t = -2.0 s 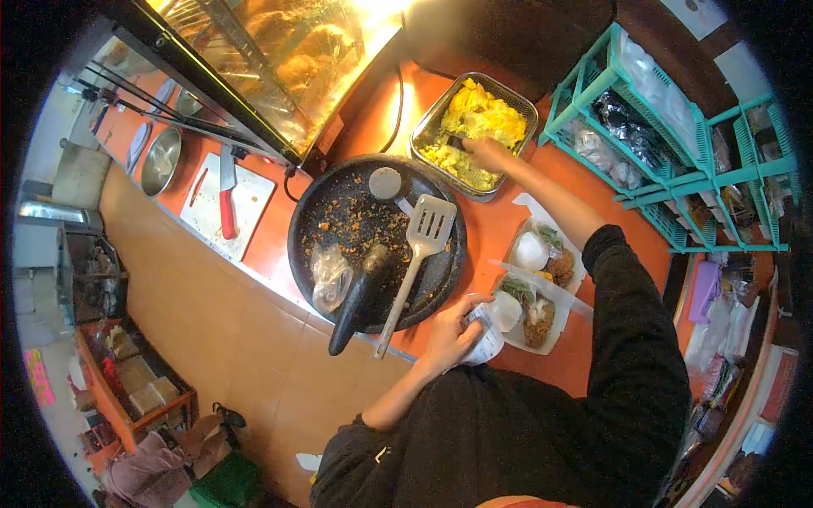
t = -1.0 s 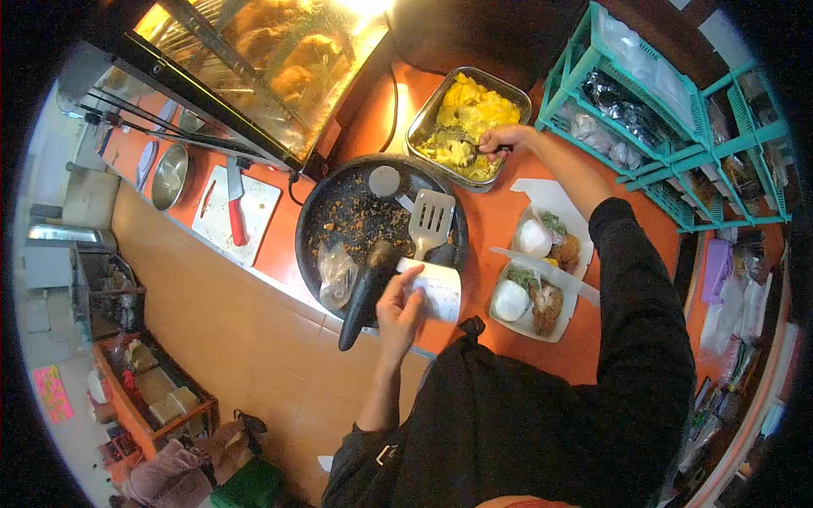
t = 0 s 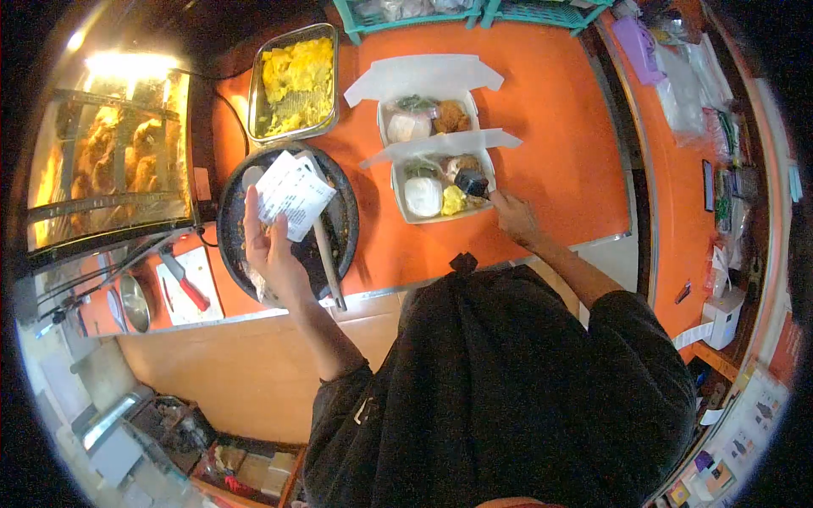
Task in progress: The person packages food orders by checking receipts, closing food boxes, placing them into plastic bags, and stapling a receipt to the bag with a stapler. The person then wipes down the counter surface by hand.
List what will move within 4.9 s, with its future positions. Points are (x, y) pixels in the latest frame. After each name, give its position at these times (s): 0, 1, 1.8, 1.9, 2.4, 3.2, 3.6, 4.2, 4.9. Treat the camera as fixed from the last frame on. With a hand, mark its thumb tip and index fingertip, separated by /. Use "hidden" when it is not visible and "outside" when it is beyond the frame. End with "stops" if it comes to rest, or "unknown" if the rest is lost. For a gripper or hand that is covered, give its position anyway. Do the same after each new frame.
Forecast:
white paper receipts: (293, 194) (600, 115) (724, 228) (727, 244) (726, 282) (704, 231) (700, 234) (672, 226) (674, 222)
left hand: (282, 216)/(254, 189) (635, 160)/(630, 115) (751, 268)/(762, 238) (752, 277)/(768, 254) (739, 301)/(755, 286) (727, 258)/(741, 247) (723, 263)/(736, 250) (684, 245)/(694, 240) (678, 253)/(688, 236)
right hand: (500, 204)/(490, 191) (678, 210)/(677, 208) (678, 272)/(677, 277) (682, 273)/(680, 277) (769, 323)/(771, 303) (740, 251)/(739, 243) (736, 254)/(734, 246) (701, 245)/(710, 244) (691, 234)/(694, 226)

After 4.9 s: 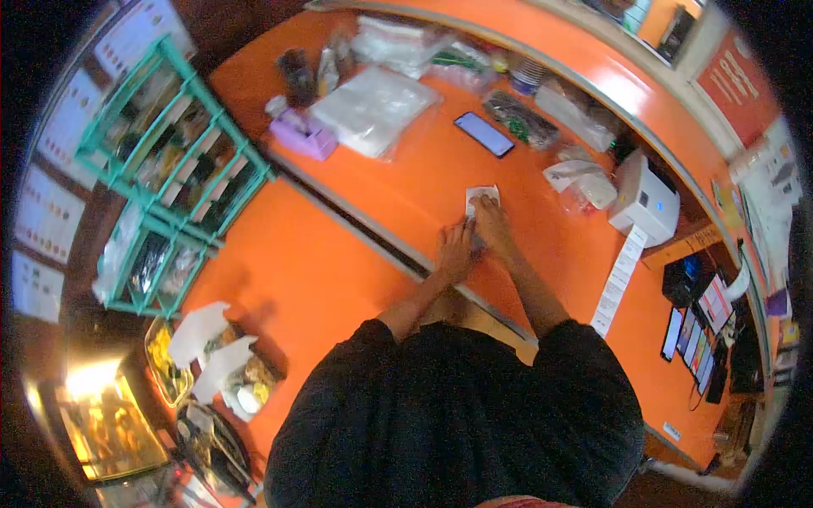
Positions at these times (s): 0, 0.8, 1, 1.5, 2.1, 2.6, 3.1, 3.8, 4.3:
red takeaway food box: (244, 381) (230, 396) (239, 393) (235, 395) (234, 395) (231, 388) (234, 377) (247, 334) (240, 345)
left hand: (481, 249)/(471, 223) (205, 403)/(199, 398) (233, 410)/(229, 410) (223, 401)/(217, 395) (258, 421)/(228, 393) (255, 411)/(237, 386) (279, 401)/(257, 381) (284, 365)/(273, 348) (281, 365)/(264, 352)
right hand: (479, 214)/(476, 202) (226, 357)/(224, 347) (255, 374)/(254, 367) (248, 361)/(236, 355) (274, 390)/(240, 362) (273, 382)/(243, 366) (274, 269)/(268, 259) (321, 120)/(327, 126) (290, 296)/(295, 298)

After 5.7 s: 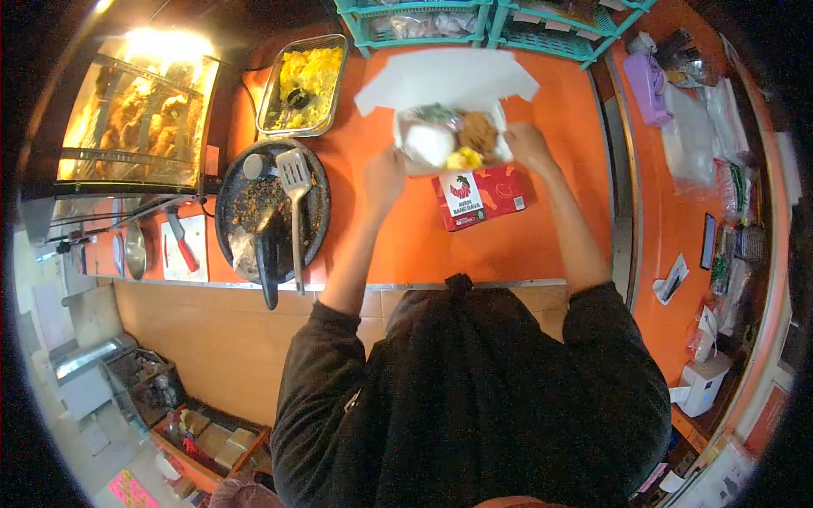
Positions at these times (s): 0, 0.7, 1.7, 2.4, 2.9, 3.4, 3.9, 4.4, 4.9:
red takeaway food box: (451, 135) (491, 188) (493, 193) (488, 195) (495, 198) (485, 195) stops
left hand: (399, 153)/(398, 159) (444, 207)/(437, 188) (446, 203)/(452, 183) (457, 218)/(444, 196) (475, 244)/(478, 180) (461, 251)/(490, 193) (460, 246)/(489, 191) (464, 230)/(486, 197) (474, 231)/(481, 192)
right hand: (503, 135)/(509, 141) (528, 183)/(534, 179) (528, 194)/(537, 170) (523, 200)/(538, 168) (525, 232)/(525, 167) (528, 221)/(511, 171) (525, 213)/(509, 170) (521, 217)/(511, 175) (522, 221)/(513, 190)

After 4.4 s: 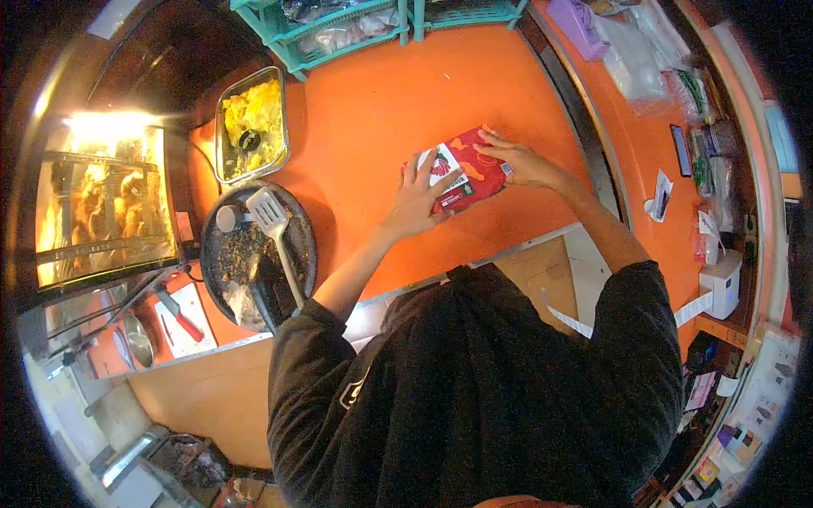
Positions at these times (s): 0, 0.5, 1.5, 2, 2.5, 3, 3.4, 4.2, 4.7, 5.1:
clear plastic carrier bag: hidden hidden hidden hidden hidden hidden hidden (626, 63) (687, 124) (598, 141)
left hand: (450, 212)/(460, 173) (460, 210)/(455, 170) (486, 196)/(470, 169) (480, 194)/(475, 166) (477, 196)/(469, 171) (473, 199)/(467, 172) (477, 200)/(468, 173) (589, 162)/(588, 141) (680, 141)/(676, 137) (585, 163)/(588, 160)
right hand: (500, 183)/(477, 145) (501, 187)/(484, 160) (610, 39)/(618, 38) (609, 43)/(608, 50) (568, 110)/(564, 121) (483, 189)/(479, 199) (485, 184)/(501, 179) (640, 72)/(639, 71) (693, 132)/(686, 134) (634, 129)/(641, 120)

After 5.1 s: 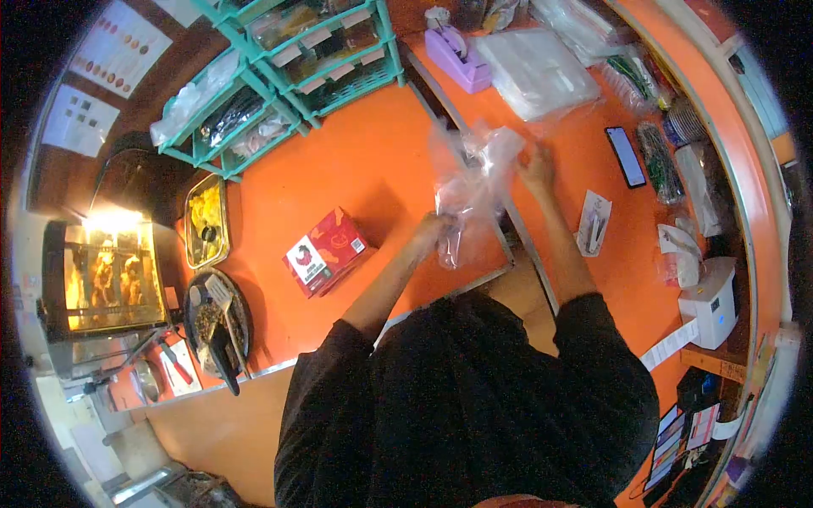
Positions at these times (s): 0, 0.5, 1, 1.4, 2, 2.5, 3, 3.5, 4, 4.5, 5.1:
clear plastic carrier bag: (470, 188) (406, 235) (274, 293) (324, 269) (301, 303) (290, 297) (307, 298) (355, 235) (352, 232) (408, 274) (400, 269)
clear plastic carrier bag: hidden (415, 201) (542, 26) hidden hidden hidden hidden hidden hidden hidden hidden
left hand: (451, 219)/(460, 213) (385, 261)/(394, 262) (259, 317)/(259, 300) (285, 335)/(285, 302) (257, 358)/(253, 334) (241, 350)/(229, 327) (277, 318)/(276, 324) (337, 313)/(342, 318) (311, 240)/(296, 223) (338, 277)/(342, 277) (341, 284)/(335, 277)
right hand: (524, 156)/(532, 141) (418, 223)/(420, 196) (533, 60)/(541, 56) (340, 218)/(340, 214) (330, 272)/(317, 276) (333, 277)/(333, 273) (302, 317)/(303, 308) (341, 161)/(360, 152) (365, 165)/(353, 156) (441, 226)/(438, 227) (428, 252)/(416, 235)

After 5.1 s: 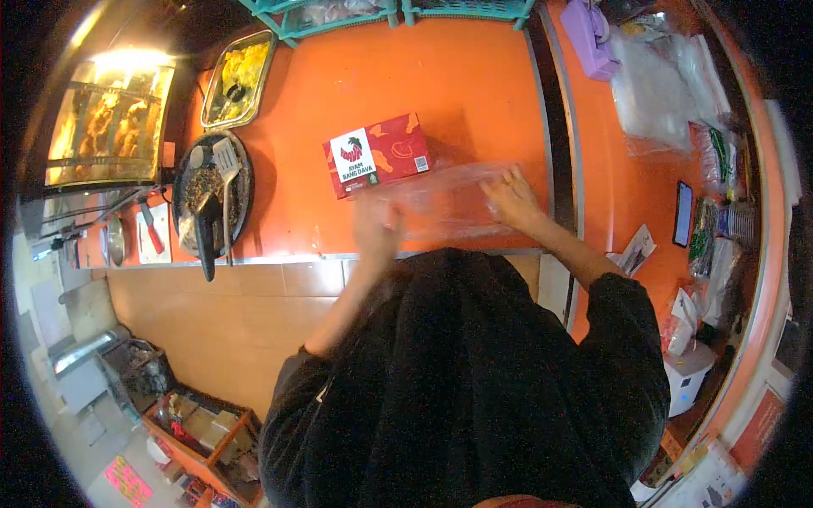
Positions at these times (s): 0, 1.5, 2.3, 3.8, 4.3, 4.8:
red takeaway food box: (377, 155) (377, 155) (377, 155) (455, 193) stops
clear plastic carrier bag: (445, 206) (422, 181) (433, 195) (454, 223) (457, 202) (462, 194)
small clear plastic packet: hidden outside (430, 177) hidden hidden hidden
left hand: (399, 203)/(394, 191) (288, 223)/(290, 214) (364, 174)/(353, 157) (396, 177)/(397, 178) (394, 208)/(391, 202) (407, 185)/(384, 161)
right hand: (489, 204)/(484, 181) outside (450, 184)/(441, 176) (506, 161)/(500, 166) (520, 192)/(520, 187) (525, 178)/(518, 175)

